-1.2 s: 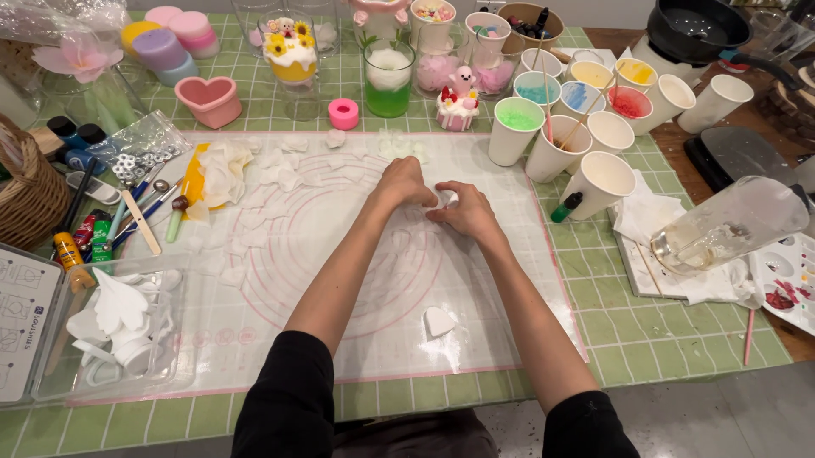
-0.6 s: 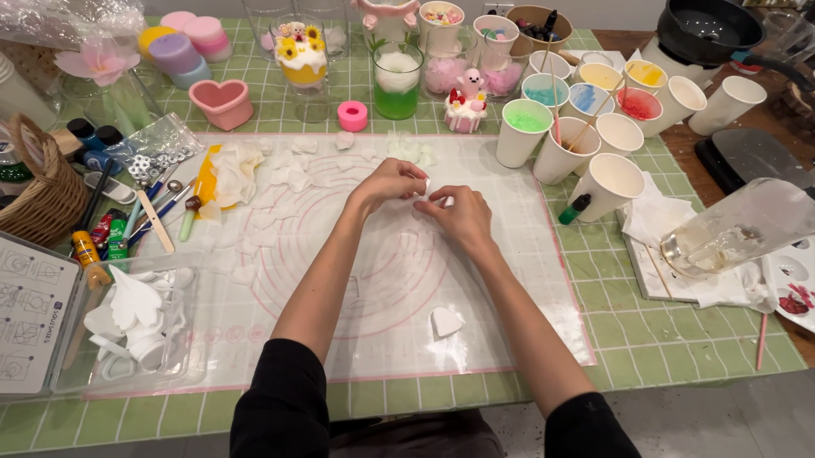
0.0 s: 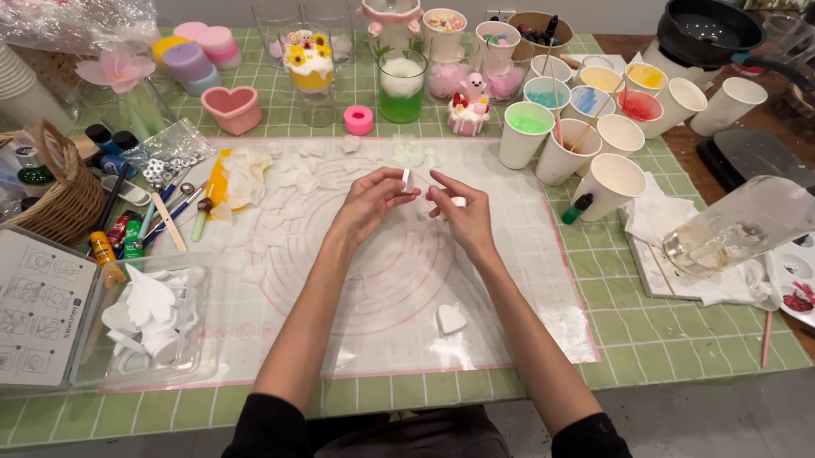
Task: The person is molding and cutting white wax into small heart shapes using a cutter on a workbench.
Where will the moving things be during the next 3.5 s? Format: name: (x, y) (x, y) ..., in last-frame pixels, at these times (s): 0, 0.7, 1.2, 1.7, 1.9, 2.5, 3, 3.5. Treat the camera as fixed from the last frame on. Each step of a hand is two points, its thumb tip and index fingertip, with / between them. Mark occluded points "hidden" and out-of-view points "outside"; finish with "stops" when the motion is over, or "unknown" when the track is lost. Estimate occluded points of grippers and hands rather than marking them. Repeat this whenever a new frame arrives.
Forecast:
white heart-shaped outline cutter: (407, 179) (420, 198) (420, 195) (400, 188) (394, 187) (460, 291) stops
solid white petal mold piece: (458, 201) (451, 218) (443, 230) (449, 230) (459, 224) (456, 225) (437, 220) (433, 218)
thin translucent wax heart: hidden (419, 201) (417, 199) (419, 202) (429, 198) (429, 204) (425, 214) (429, 215)
left hand: (399, 182)/(407, 176) (414, 205)/(421, 202) (415, 203)/(408, 189) (390, 192)/(386, 164) (385, 191)/(386, 163) (421, 206)/(417, 198) (426, 212)/(423, 212) (427, 210)/(423, 205)
right hand: (432, 190)/(430, 172) (426, 202)/(421, 191) (431, 208)/(426, 189) (435, 207)/(428, 203) (449, 200)/(442, 195) (446, 204)/(440, 201) (465, 186)/(417, 190) (439, 204)/(420, 183)

